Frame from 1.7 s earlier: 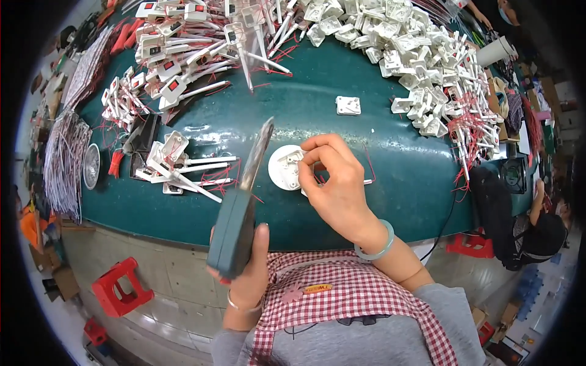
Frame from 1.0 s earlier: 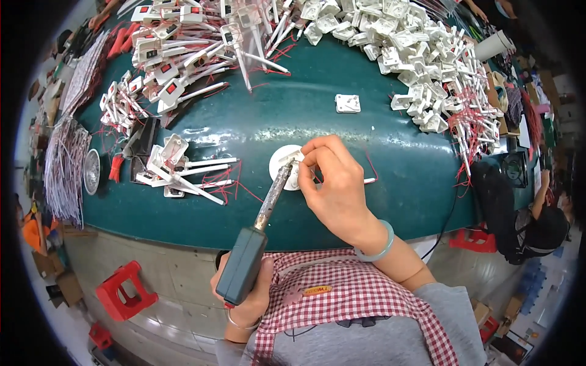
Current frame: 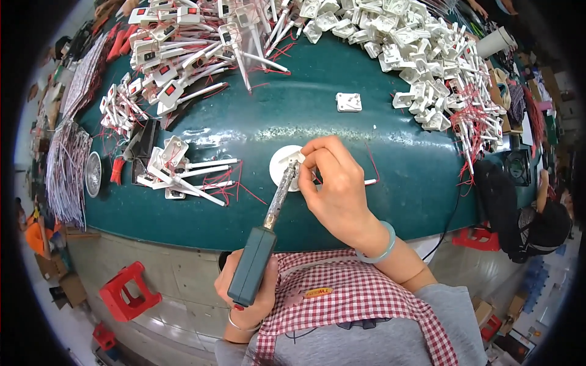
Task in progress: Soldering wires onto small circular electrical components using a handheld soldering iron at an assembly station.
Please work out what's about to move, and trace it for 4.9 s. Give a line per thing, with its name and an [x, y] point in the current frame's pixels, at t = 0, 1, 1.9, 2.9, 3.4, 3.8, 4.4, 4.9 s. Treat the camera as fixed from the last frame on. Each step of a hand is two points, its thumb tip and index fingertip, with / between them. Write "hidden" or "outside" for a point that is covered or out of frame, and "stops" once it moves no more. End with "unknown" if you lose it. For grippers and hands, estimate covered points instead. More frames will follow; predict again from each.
soldering iron with dark green handle: [260, 242] [260, 247] [266, 152] [252, 221] [259, 236] [257, 240] [238, 250] [226, 242]
left hand: [271, 261]/[261, 253] [268, 267]/[259, 259] [285, 177]/[266, 169] [268, 236]/[254, 229] [268, 255]/[254, 247] [267, 256]/[253, 249] [257, 261]/[243, 254] [249, 254]/[231, 242]

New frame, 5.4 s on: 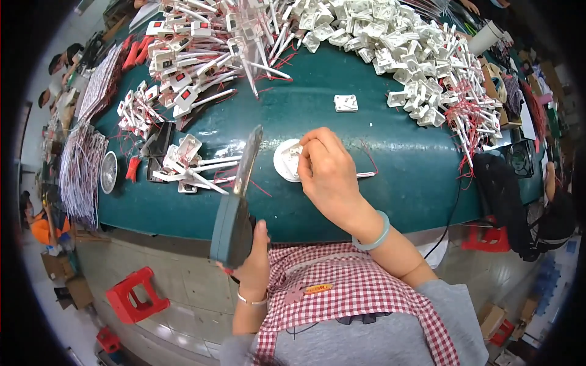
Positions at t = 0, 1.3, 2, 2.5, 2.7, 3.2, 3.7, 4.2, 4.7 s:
soldering iron with dark green handle: [233, 209] [268, 149] [265, 169] [271, 166] [274, 166] [278, 161] [285, 158] [271, 165] [250, 199]
white switch housing with tube and red wires: [363, 175] [322, 186] [311, 193] [294, 184] [298, 184] [312, 187] [310, 183] [305, 191] [301, 192]
left hand: [261, 224]/[244, 211] [290, 176]/[275, 169] [294, 193]/[273, 178] [292, 190]/[279, 179] [294, 187]/[278, 178] [300, 183]/[281, 176] [300, 183]/[282, 175] [293, 186]/[277, 178] [272, 217]/[256, 206]
right hand: [306, 159]/[306, 150] [318, 195]/[318, 179] [320, 185]/[316, 178] [306, 196]/[310, 189] [308, 196]/[312, 188] [310, 192]/[314, 187] [306, 187]/[308, 182] [303, 167]/[306, 164] [302, 164]/[307, 161]

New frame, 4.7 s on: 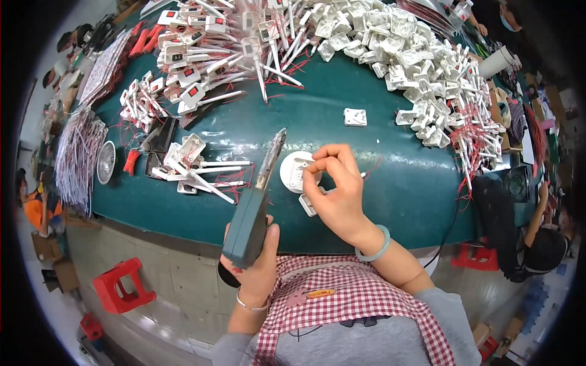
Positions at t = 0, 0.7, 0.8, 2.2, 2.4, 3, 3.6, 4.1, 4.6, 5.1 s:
soldering iron with dark green handle: [252, 207] [276, 170] [273, 169] [252, 240] [255, 242] [261, 242] [265, 242] [258, 248] [266, 244] [251, 254]
left hand: [273, 227]/[258, 215] [288, 195]/[272, 178] [286, 196]/[272, 178] [269, 254]/[257, 251] [271, 256]/[259, 250] [271, 260]/[262, 253] [270, 260]/[262, 252] [266, 263]/[258, 255] [268, 263]/[261, 255] [263, 264]/[255, 255]
right hand: [308, 176]/[314, 174] [297, 193]/[301, 188] [297, 193]/[301, 189] [306, 175]/[311, 174] stops

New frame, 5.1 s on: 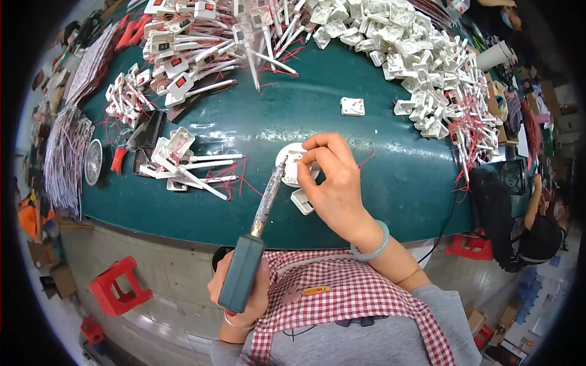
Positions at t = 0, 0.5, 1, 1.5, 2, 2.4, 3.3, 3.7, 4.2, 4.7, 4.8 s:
soldering iron with dark green handle: [248, 251] [229, 250] [210, 247] [210, 241] [194, 243] [190, 243] [200, 239] [195, 240] [200, 236] [207, 239] [209, 238]
white switch housing with tube and red wires: [304, 201] [304, 201] [319, 180] [302, 168] [223, 106] [184, 142] stops
white square socket plate: [295, 167] [295, 167] [302, 162] [296, 163] [212, 103] hidden hidden hidden hidden hidden hidden
white square socket plate: [353, 107] [353, 107] [353, 107] [353, 107] [353, 107] [353, 107] [353, 107] [353, 109] [355, 111] [302, 161] [300, 158]
white switch housing with tube and red wires: [243, 36] [243, 36] [243, 36] [243, 36] [243, 36] [257, 39] [300, 147] [330, 86] [288, 77] stops
left hand: [261, 261]/[252, 252] [251, 265]/[234, 252] [234, 260]/[218, 249] [235, 255]/[219, 247] [217, 252]/[204, 247] [210, 250]/[196, 245] [223, 246]/[210, 234] [222, 249]/[207, 238] [224, 246]/[212, 235] [233, 248]/[214, 236] [235, 247]/[216, 235]
right hand: [304, 164]/[310, 163] [307, 173]/[316, 157] [311, 188]/[311, 163] [300, 177]/[302, 142] [205, 133]/[210, 90] [261, 68]/[265, 46] [329, 173]/[321, 149] [342, 122]/[340, 100] [346, 127]/[345, 104] [307, 173]/[306, 168] [308, 173]/[307, 165]

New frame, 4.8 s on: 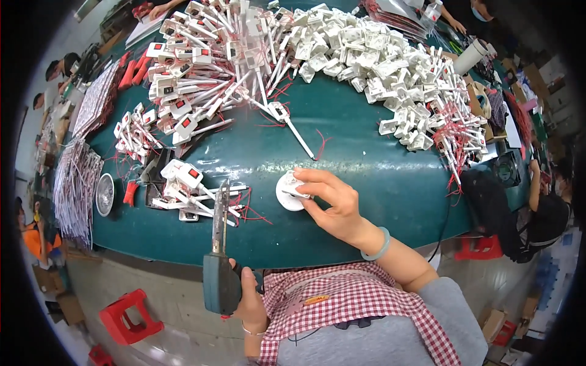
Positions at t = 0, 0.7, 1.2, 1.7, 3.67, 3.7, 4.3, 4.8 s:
soldering iron with dark green handle: [219, 264] [218, 257] [214, 250] [255, 206] [258, 201] [258, 202] [253, 213] [246, 234]
white switch housing with tube and red wires: [279, 113] [279, 113] [282, 123] [299, 226] [308, 210] [309, 209] [307, 214] [307, 214]
left hand: [244, 271]/[226, 261] [240, 266]/[227, 255] [238, 258]/[224, 247] [285, 226]/[268, 214] [280, 224]/[267, 219] [278, 222]/[266, 217] [275, 233]/[248, 228] [270, 250]/[249, 237]
right hand: [304, 197]/[302, 190] [300, 202]/[300, 188] [299, 134]/[300, 126] [320, 225]/[316, 213] [307, 190]/[311, 188] [305, 191]/[309, 188] [300, 190]/[302, 187] [303, 189]/[307, 186]

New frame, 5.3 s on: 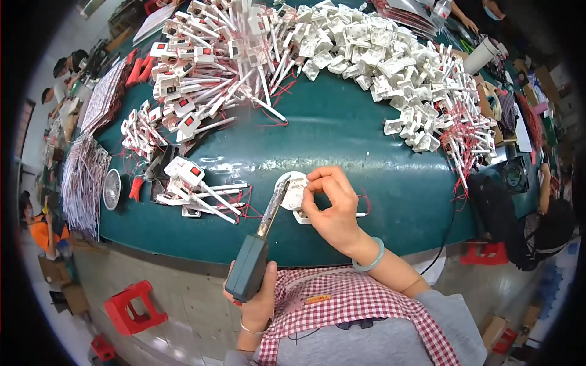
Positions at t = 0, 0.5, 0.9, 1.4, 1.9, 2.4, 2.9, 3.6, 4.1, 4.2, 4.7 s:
soldering iron with dark green handle: [254, 250] [260, 253] [262, 251] [263, 251] [257, 256] [264, 251] [243, 256] [256, 204] [270, 177] stops
left hand: [270, 265]/[248, 257] [274, 267]/[261, 260] [273, 267]/[262, 261] [273, 267]/[262, 262] [268, 270]/[258, 265] [275, 272]/[247, 259] [258, 270]/[247, 269] [277, 224]/[262, 220] [287, 203]/[274, 196] [287, 202]/[274, 195] [284, 201]/[270, 192]
right hand: [307, 190]/[309, 189] [307, 192]/[310, 190] [307, 191]/[310, 189] [307, 191]/[310, 189] [307, 192]/[308, 187] [308, 191]/[309, 186] [307, 192]/[308, 186] [307, 190]/[309, 186] [322, 199]/[322, 190] [320, 206]/[319, 197] [310, 211]/[306, 207]

